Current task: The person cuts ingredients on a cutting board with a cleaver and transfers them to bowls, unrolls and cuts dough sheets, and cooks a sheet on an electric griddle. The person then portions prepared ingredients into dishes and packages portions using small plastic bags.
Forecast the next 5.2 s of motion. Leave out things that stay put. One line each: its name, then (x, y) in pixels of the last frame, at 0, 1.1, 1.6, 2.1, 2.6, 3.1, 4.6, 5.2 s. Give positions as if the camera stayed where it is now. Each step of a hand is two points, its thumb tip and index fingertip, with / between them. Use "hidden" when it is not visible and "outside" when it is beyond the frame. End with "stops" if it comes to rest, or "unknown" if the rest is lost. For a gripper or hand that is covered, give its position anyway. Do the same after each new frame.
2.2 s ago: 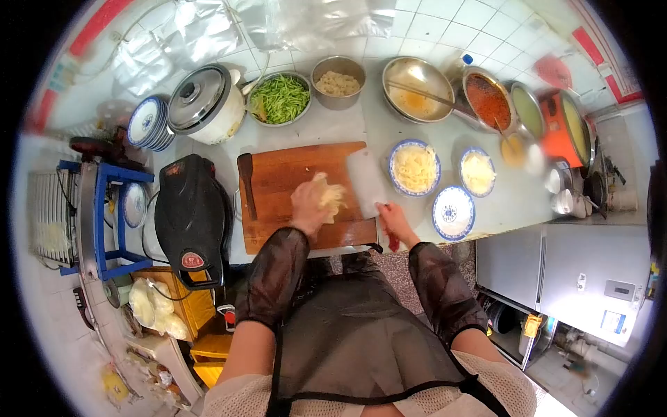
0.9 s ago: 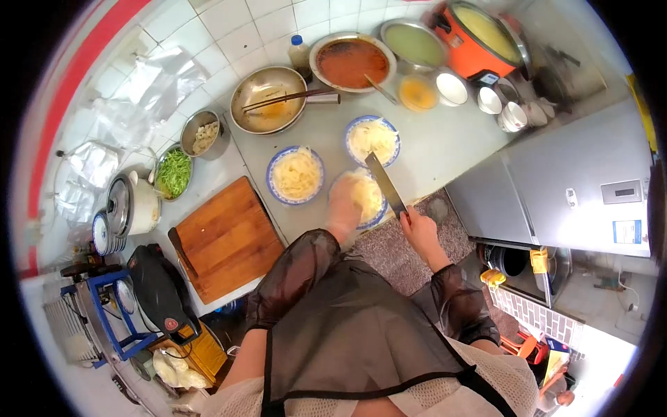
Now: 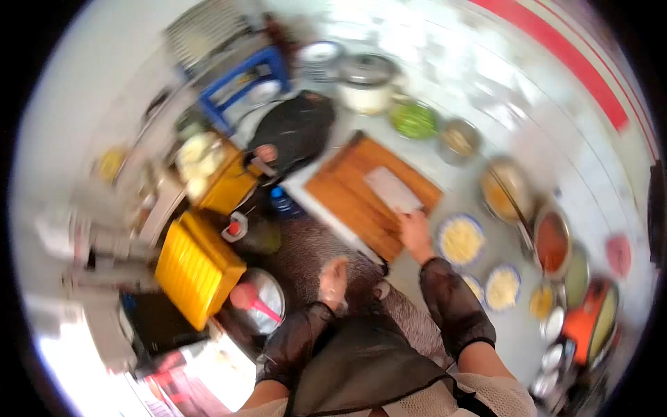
cleaver with red handle: (396, 195) hidden hidden hidden hidden hidden hidden (373, 208)
pale yellow dough sheet: hidden hidden hidden hidden hidden hidden (244, 404) (229, 332)
clear plastic bag covering dough sheets: hidden (227, 404) (233, 386) (233, 392) (223, 396) (215, 397) (228, 379) (228, 379)
left hand: (343, 266)/(345, 262) (259, 409)/(260, 407) (262, 379)/(265, 381) (276, 403)/(279, 403) (233, 404)/(232, 404) (207, 400)/(204, 398) (237, 404)/(238, 404) (225, 340)/(220, 330)
right hand: (406, 224)/(398, 210) (258, 404)/(256, 403) (210, 379)/(199, 379) (207, 392)/(195, 390) (206, 391)/(195, 389) (191, 387)/(184, 385) (228, 346)/(224, 343) (349, 241)/(348, 234)

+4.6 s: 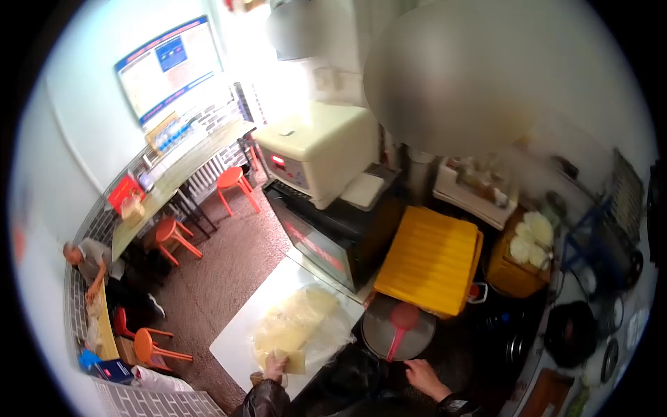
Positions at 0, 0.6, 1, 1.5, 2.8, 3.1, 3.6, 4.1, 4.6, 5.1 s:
pale yellow dough sheet: (290, 362) (461, 396) (572, 409) (549, 416) (535, 416) stops
dark wooden spatula: hidden (558, 377) (558, 377) (558, 377) (558, 377) (558, 379) (565, 393) (552, 347) (557, 342) (574, 336)
black electric griddle lid: (570, 334) (570, 334) (570, 334) (570, 334) (570, 334) (569, 334) (609, 327) (617, 329) (612, 336) (614, 329)
thin translucent pancake: hidden hidden hidden hidden hidden hidden (592, 327) (592, 327) (591, 324) (599, 309)
left hand: (286, 354)/(285, 352) (456, 399)/(459, 385) (569, 409)/(574, 399) (552, 409)/(555, 407) (555, 332)/(560, 331) (558, 322)/(557, 324) (624, 300)/(625, 304) unknown
right hand: (407, 371)/(405, 362) outside outside outside (566, 381)/(570, 382) (559, 380)/(560, 387) (567, 389)/(565, 390) (560, 348)/(558, 346) (562, 342)/(561, 338) (578, 339)/(576, 336)

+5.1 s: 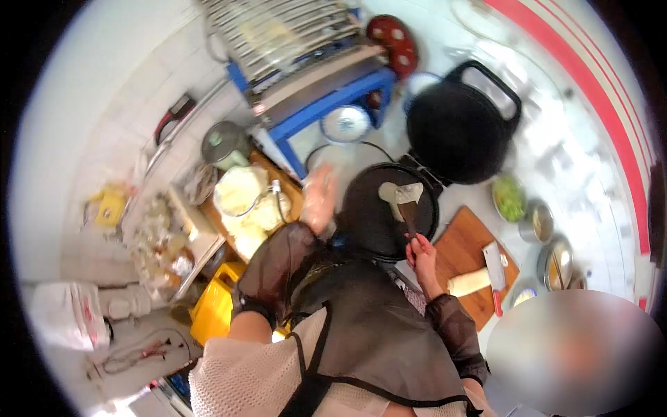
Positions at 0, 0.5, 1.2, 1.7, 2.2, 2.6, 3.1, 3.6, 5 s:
cleaver with red handle: (495, 271) (495, 271) (495, 271) (495, 271) (495, 271) (495, 271) (495, 271) (495, 273) (492, 256)
pale yellow dough sheet: (470, 281) (470, 281) (470, 281) (470, 281) (470, 281) (470, 281) (470, 281) (470, 281) (484, 275)
dark wooden spatula: (409, 217) (257, 181) (399, 224) stops
thin translucent pancake: (400, 195) (221, 167) hidden hidden hidden hidden hidden hidden hidden
blue-and-white patterned bowl: (345, 123) (345, 123) (345, 123) (333, 122) (406, 226) (508, 328) stops
left hand: (333, 180)/(329, 168) (235, 271)/(231, 266) (331, 146)/(329, 145) (318, 133)/(316, 125) (384, 234)/(373, 218) (503, 316)/(505, 306) (508, 314)/(510, 308) (517, 319)/(519, 307) (477, 286)/(485, 278)
right hand: (414, 239)/(407, 235) (264, 199)/(258, 201) (401, 250)/(409, 237) (445, 303)/(454, 296) (506, 333)/(503, 330) (509, 344)/(505, 340) (506, 371)/(506, 368) (501, 368)/(501, 365) (502, 284)/(506, 275)

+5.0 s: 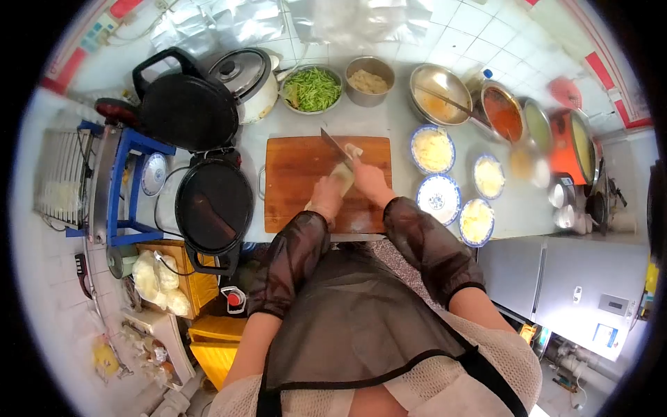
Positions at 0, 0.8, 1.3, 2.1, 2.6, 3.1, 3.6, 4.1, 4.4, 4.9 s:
cleaver with red handle: (340, 152) (328, 153) (328, 159) (324, 164) (321, 167) (317, 169) (314, 176) (313, 178) (310, 175) (304, 182)
pale yellow dough sheet: (342, 177) (333, 188) (329, 195) (327, 199) (325, 199) (327, 197) (330, 197) stops
left hand: (336, 196)/(340, 181) (322, 210)/(325, 202) (312, 221)/(315, 208) (306, 224)/(311, 215) (305, 228)/(309, 219) (305, 223)/(308, 216) (305, 224)/(307, 219) stops
right hand: (357, 174)/(355, 162) (347, 179)/(344, 170) (344, 183)/(340, 170) (337, 193)/(333, 183) (334, 197)/(332, 188) (330, 201)/(327, 188) (325, 208)/(325, 198) (322, 208)/(323, 197) (319, 209)/(319, 197) (306, 216)/(312, 195)

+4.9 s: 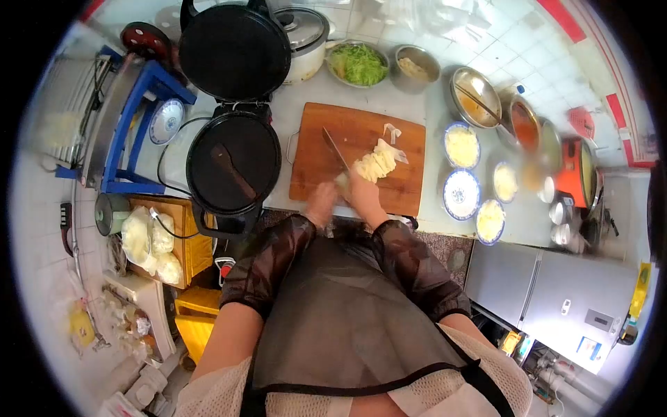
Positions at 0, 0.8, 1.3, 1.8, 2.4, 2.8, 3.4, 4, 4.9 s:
cleaver with red handle: (338, 152) (335, 163) (412, 136) (430, 166) (447, 173) (491, 183) (490, 181) (383, 151) (383, 151)
pale yellow dough sheet: (368, 169) (367, 168) (374, 166) (383, 154) (447, 169) (468, 197) stops
left hand: (335, 200)/(339, 192) (333, 199)/(337, 191) (373, 188)/(356, 168) (372, 140)/(373, 128) (465, 161)/(464, 141) (474, 181)/(477, 169) (473, 197)/(479, 184) (396, 218)/(389, 213) (484, 231)/(477, 227)
right hand: (343, 185)/(352, 165) (349, 195)/(351, 184) (423, 156)/(424, 149) (433, 176)/(432, 175) (449, 195)/(452, 184) (496, 210)/(498, 208) (501, 206)/(502, 194) (467, 175)/(467, 167) (543, 176)/(542, 173)

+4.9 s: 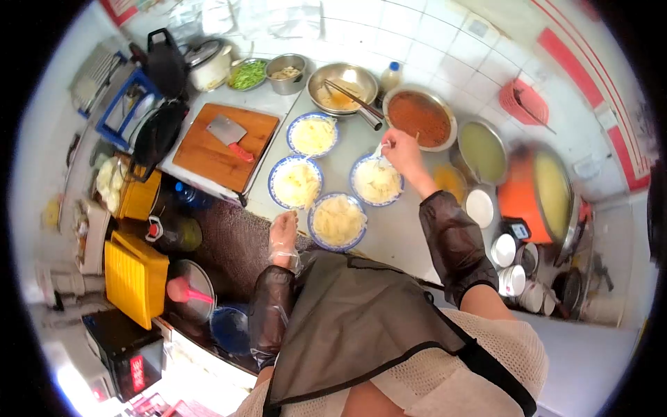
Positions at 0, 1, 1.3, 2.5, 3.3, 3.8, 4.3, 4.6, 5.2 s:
small handful of dough strips: (380, 152) (373, 167) (356, 132) (314, 135) hidden hidden hidden hidden hidden
small handful of dough strips: hidden hidden hidden (374, 175) (376, 169) (298, 161) hidden hidden hidden
left hand: (292, 214)/(293, 212) (293, 227)/(296, 225) (292, 227)/(294, 226) (298, 229)/(300, 228) (299, 229)/(299, 228) (313, 195)/(288, 181) (288, 183)/(284, 173) (293, 195)/(282, 171) (316, 226)/(301, 213)
right hand: (387, 146)/(386, 142) (381, 166)/(375, 161) (362, 135)/(360, 127) (383, 176)/(377, 172) (380, 167)/(374, 159) (298, 166)/(291, 156) (372, 188)/(368, 180) (374, 179)/(374, 171) (356, 188)/(355, 178)

